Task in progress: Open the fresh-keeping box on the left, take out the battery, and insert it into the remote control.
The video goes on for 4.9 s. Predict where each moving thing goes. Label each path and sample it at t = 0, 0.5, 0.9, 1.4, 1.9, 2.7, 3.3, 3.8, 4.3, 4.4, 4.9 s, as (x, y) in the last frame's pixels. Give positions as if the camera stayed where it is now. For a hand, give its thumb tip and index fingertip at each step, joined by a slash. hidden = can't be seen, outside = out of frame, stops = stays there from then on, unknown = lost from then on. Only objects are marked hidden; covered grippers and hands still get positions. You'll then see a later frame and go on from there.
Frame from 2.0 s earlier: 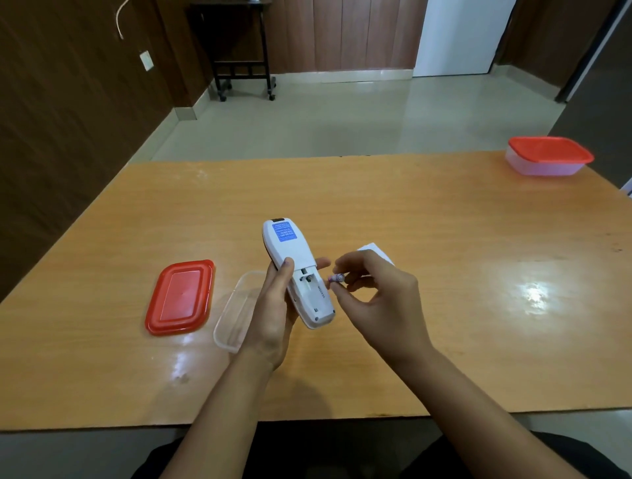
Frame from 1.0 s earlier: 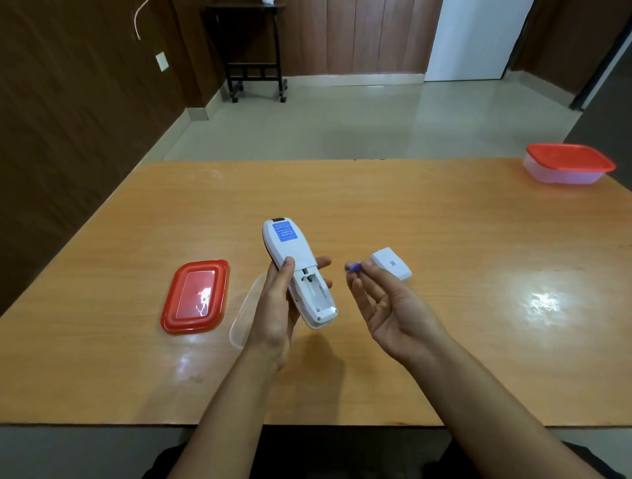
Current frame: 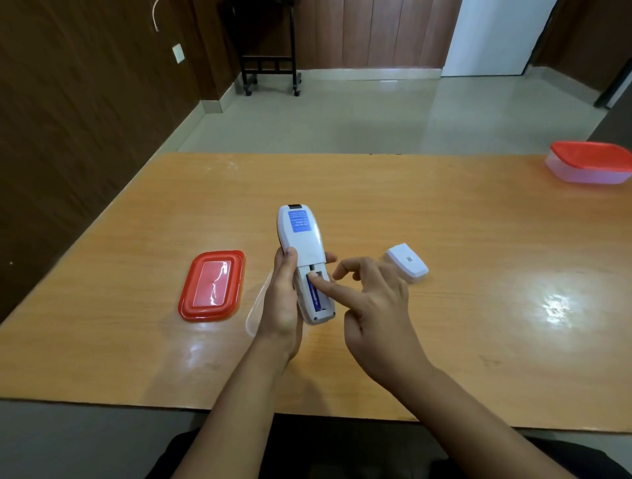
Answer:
white remote control: (306, 262) (237, 259) (239, 260) (245, 259) (268, 258) (302, 258) (316, 264) (305, 265) (308, 264) (304, 261) (301, 259)
blue battery: (314, 294) (251, 280) (253, 281) (259, 279) (281, 283) (313, 285) (325, 290) (313, 284) (319, 290) (315, 284) (313, 285)
blue battery: hidden (294, 298) (294, 298) (285, 296) (336, 265) (392, 261) (335, 280) (322, 283) (326, 287) (323, 281) (320, 280)
left hand: (292, 246)/(313, 235) (221, 245)/(237, 228) (224, 245)/(238, 229) (229, 245)/(242, 227) (257, 242)/(273, 229) (292, 242)/(307, 227) (304, 247)/(323, 239) (291, 250)/(319, 239) (297, 249)/(314, 233) (291, 246)/(308, 231) (289, 244)/(307, 229)
right hand: (359, 308)/(315, 272) (300, 303)/(308, 277) (289, 307)/(303, 277) (292, 295)/(296, 288) (338, 269)/(343, 261) (387, 255)/(371, 256) (341, 283)/(336, 276) (326, 289)/(320, 272) (324, 293)/(325, 307) (342, 278)/(342, 299) (398, 263)/(402, 243)

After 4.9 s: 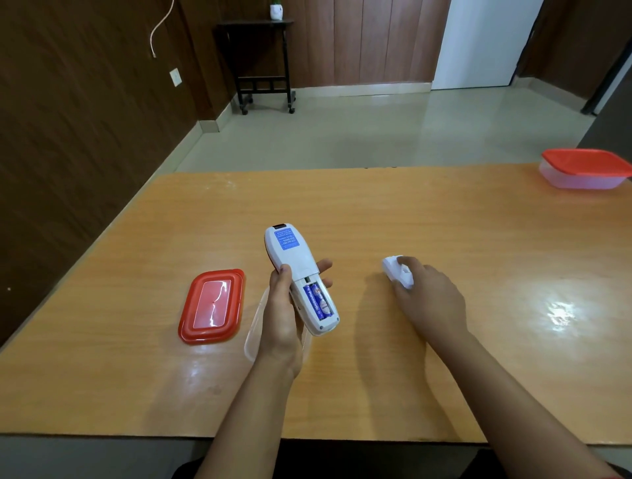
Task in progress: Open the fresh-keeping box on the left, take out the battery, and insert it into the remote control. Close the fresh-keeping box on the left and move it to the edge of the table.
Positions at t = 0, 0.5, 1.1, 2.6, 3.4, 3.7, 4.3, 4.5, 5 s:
white remote control: (301, 277) (305, 271) (305, 272) (323, 275) (347, 284) stops
white battery cover: (400, 272) (339, 289) (330, 293) hidden hidden hidden hidden hidden hidden
red plastic lid: (212, 306) (212, 306) (212, 306) (212, 306) (221, 293) (212, 301) (259, 261) (286, 282) (313, 283)
clear plastic box: (258, 326) (258, 326) (258, 326) (258, 326) (258, 326) (258, 326) (258, 326) (258, 326) (271, 340)
left hand: (289, 262)/(306, 246) (286, 256)/(315, 244) (323, 279)/(310, 245) (332, 264)/(318, 255) (235, 291)/(221, 273) (244, 313)/(201, 287) (232, 267)/(262, 264) (239, 271)/(293, 276) (252, 340)/(240, 335)
right hand: (398, 276)/(402, 256) (336, 305)/(339, 276) (335, 295)/(339, 270) (353, 292)/(339, 307) (344, 300)/(363, 284) (334, 294)/(352, 262) (321, 286)/(320, 260) (325, 266)/(324, 243) (344, 275)/(339, 260)

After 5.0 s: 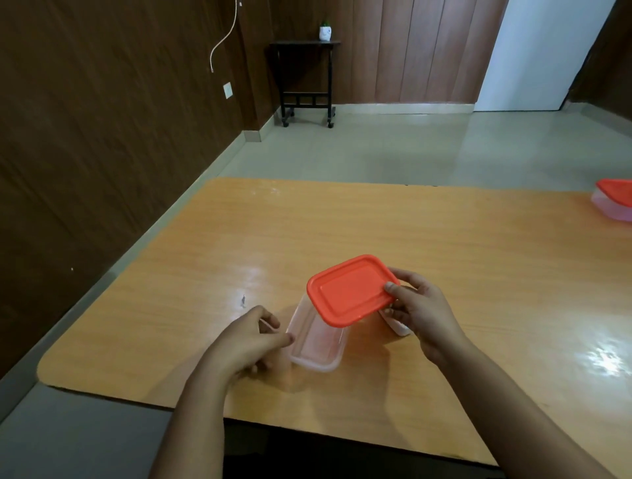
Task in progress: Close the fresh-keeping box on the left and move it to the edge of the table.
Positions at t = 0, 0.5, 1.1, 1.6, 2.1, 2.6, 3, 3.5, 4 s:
white remote control: (393, 320) (393, 320) (393, 320) (393, 320) (393, 320) (393, 320) (393, 320) (393, 320) (386, 293)
red plastic lid: (353, 289) (331, 331) (320, 331) (326, 338) (324, 346) (114, 316) (108, 318) stops
clear plastic box: (319, 336) (326, 341) (320, 350) (327, 358) (326, 367) (118, 331) stops
left hand: (293, 336)/(281, 330) (290, 299)/(282, 326) (279, 293)/(276, 316) (283, 294)/(281, 319) (316, 388)/(310, 308) (144, 327)/(90, 314) (140, 333)/(86, 314) (262, 301)/(252, 286) (350, 317)/(344, 295)
right hand: (385, 284)/(381, 270) (366, 300)/(372, 307) (355, 312)/(353, 302) (361, 305)/(366, 316) (355, 305)/(358, 325) (306, 361)/(296, 335) (305, 362)/(296, 337) (324, 337)/(317, 330) (380, 311)/(399, 276)

